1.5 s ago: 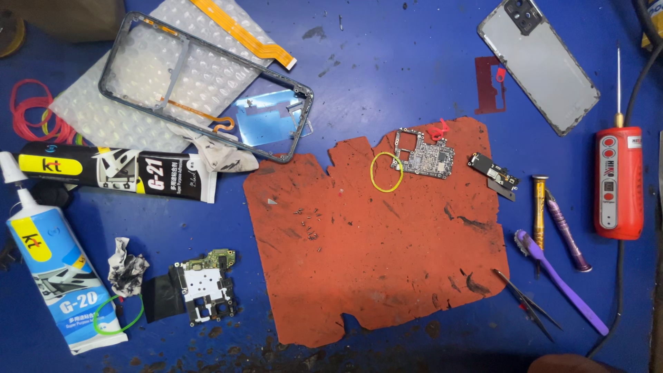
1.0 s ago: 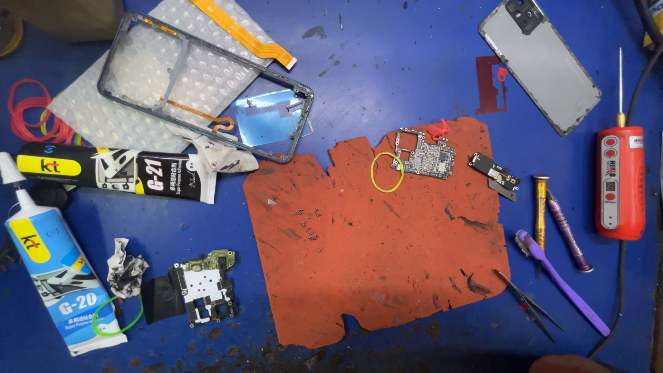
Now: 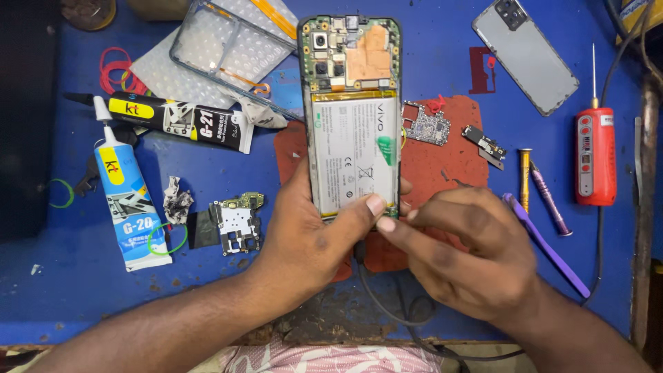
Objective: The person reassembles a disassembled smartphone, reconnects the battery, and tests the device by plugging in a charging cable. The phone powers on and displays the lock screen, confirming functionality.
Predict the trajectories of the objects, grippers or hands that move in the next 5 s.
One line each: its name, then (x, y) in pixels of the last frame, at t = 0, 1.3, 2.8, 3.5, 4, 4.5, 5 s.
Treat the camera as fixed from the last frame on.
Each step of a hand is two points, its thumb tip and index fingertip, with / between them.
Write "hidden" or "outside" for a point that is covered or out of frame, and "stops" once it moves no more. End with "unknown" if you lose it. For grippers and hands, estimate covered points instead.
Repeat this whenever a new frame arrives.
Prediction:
vivo smartphone with exposed battery: (353, 124) (326, 126) (356, 137) (355, 134) (344, 128) (346, 135) (347, 142)
purple toothbrush: (545, 247) (547, 253) (460, 221) (469, 218) (497, 197) (495, 198) (466, 220)
black charging cable: (399, 319) (434, 310) (413, 311) (416, 311) (412, 317) stops
left hand: (371, 198)/(370, 159) (376, 206)/(372, 157) (373, 203)/(362, 156) (373, 202)/(363, 157) (367, 194)/(362, 146) stops
right hand: (406, 231)/(389, 223) (535, 226)/(555, 210) (396, 233)/(399, 223) (400, 233)/(407, 223) (461, 194)/(482, 194) (469, 193)/(486, 187) (439, 222)/(444, 203)

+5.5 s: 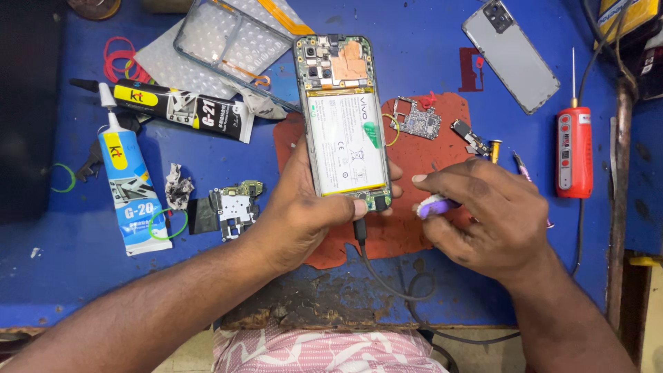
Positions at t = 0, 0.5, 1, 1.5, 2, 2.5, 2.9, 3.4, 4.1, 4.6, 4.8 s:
vivo smartphone with exposed battery: (343, 128) (348, 135) (347, 135) (343, 130) (335, 136) (324, 130) (327, 134) (329, 135) (325, 123) (318, 105) (344, 130)
purple toothbrush: (456, 202) (458, 204) (447, 208) (434, 212) (422, 223) (422, 218) (427, 216) (427, 220) (451, 227) (458, 206) (476, 231)
black charging cable: (407, 298) (410, 307) (408, 303) (400, 294) (392, 296) (391, 290) (388, 293) (387, 292) (396, 290) (399, 289) (405, 317)
left hand: (355, 207)/(363, 134) (354, 209)/(366, 132) (357, 208)/(364, 132) (359, 204)/(350, 120) (340, 163)/(343, 132) (330, 156)/(340, 129) (333, 153)/(340, 125) (334, 158)/(340, 129) (334, 149)/(338, 117) (287, 133)/(350, 111) (369, 192)/(357, 108)
right hand: (436, 202)/(428, 176) (428, 209)/(435, 174) (427, 206)/(416, 178) (400, 217)/(384, 192) (369, 231)/(368, 200) (370, 213)/(369, 192) (369, 211)/(381, 188) (369, 213)/(370, 188) (398, 198)/(410, 171) (409, 197)/(435, 165) (371, 228)/(396, 179)

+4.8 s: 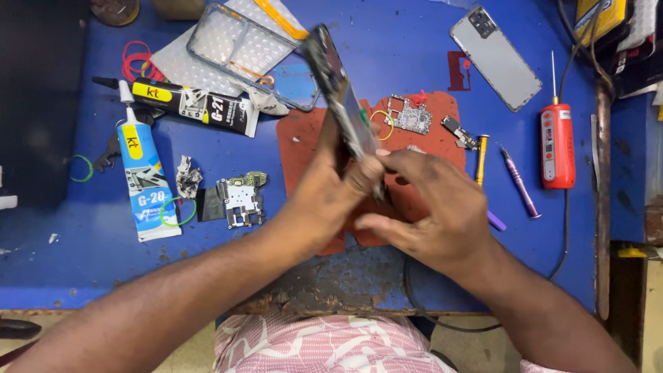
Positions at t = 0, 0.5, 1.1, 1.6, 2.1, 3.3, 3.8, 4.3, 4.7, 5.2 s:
vivo smartphone with exposed battery: (347, 114) (390, 94) (385, 102) stops
right hand: (374, 208)/(395, 157) (419, 166)/(412, 132) (412, 172)/(404, 134) (407, 176)/(405, 138) (412, 179)/(408, 137) (408, 181)/(403, 138) stops

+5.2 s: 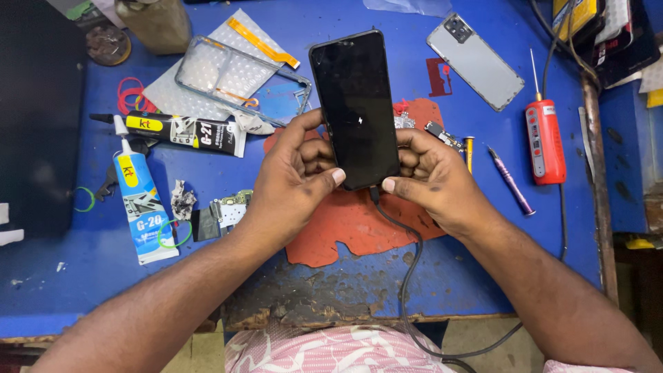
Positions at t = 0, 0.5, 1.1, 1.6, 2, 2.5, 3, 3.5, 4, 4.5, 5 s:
left hand: (340, 177)/(333, 113) (340, 177)/(333, 113) (342, 178)/(338, 120) (340, 178)/(336, 117) (340, 179)/(334, 115) (340, 179)/(334, 115) (341, 180)/(334, 116) (341, 181)/(335, 117) (346, 179)/(344, 140) stops
right hand: (386, 186)/(378, 144) (386, 186)/(377, 143) (388, 181)/(380, 140) (389, 182)/(381, 138) (389, 182)/(381, 138) (389, 182)/(382, 139) (389, 184)/(381, 139) (389, 183)/(381, 141) (386, 186)/(378, 145) (378, 189)/(368, 172) (377, 189)/(368, 171)

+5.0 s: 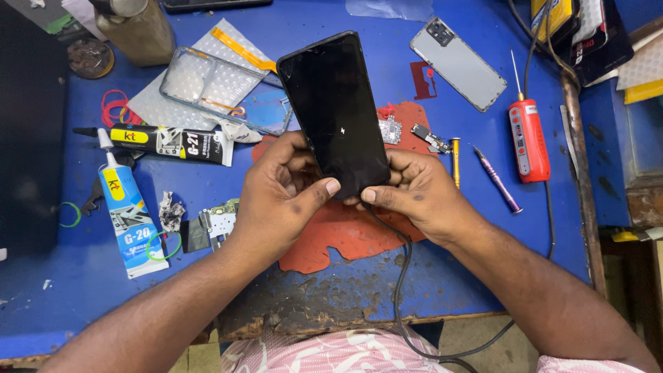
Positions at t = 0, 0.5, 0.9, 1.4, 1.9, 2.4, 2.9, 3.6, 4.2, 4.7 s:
vivo smartphone with exposed battery: (336, 118) (333, 118) (331, 115) (331, 113) (331, 114) (330, 115) (330, 115) (331, 116) (317, 128) (305, 126)
right hand: (366, 194)/(356, 176) (366, 193)/(356, 175) (363, 196)/(356, 187) (364, 195)/(357, 188) (365, 195)/(358, 188) (364, 196)/(357, 187) (364, 196)/(357, 188) (363, 197)/(358, 189) (360, 204)/(352, 194) (359, 201)/(354, 195)

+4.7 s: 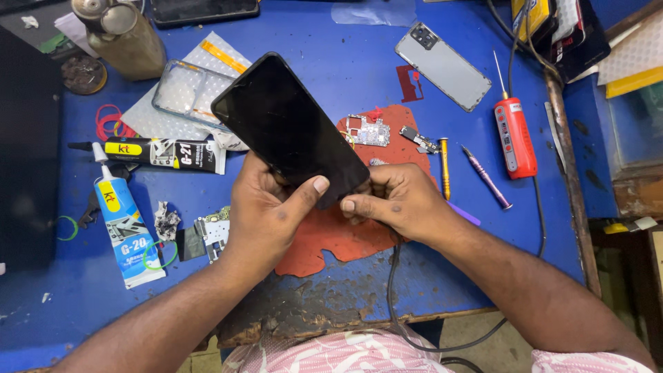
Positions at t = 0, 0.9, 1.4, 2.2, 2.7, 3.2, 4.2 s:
vivo smartphone with exposed battery: (292, 132) (257, 106) (264, 108) (325, 171) (331, 178) (333, 178) (329, 175)
left hand: (321, 181)/(305, 147) (294, 157)/(270, 123) (298, 160)/(277, 128) (338, 218)/(289, 108) (340, 228)/(315, 115) (344, 222)/(282, 104) (333, 211)/(289, 113)
right hand: (350, 203)/(344, 198) (361, 185)/(355, 192) (357, 185)/(349, 187) (369, 200)/(367, 183) (351, 220)/(330, 176) (348, 223)/(320, 184) (338, 213)/(326, 168)

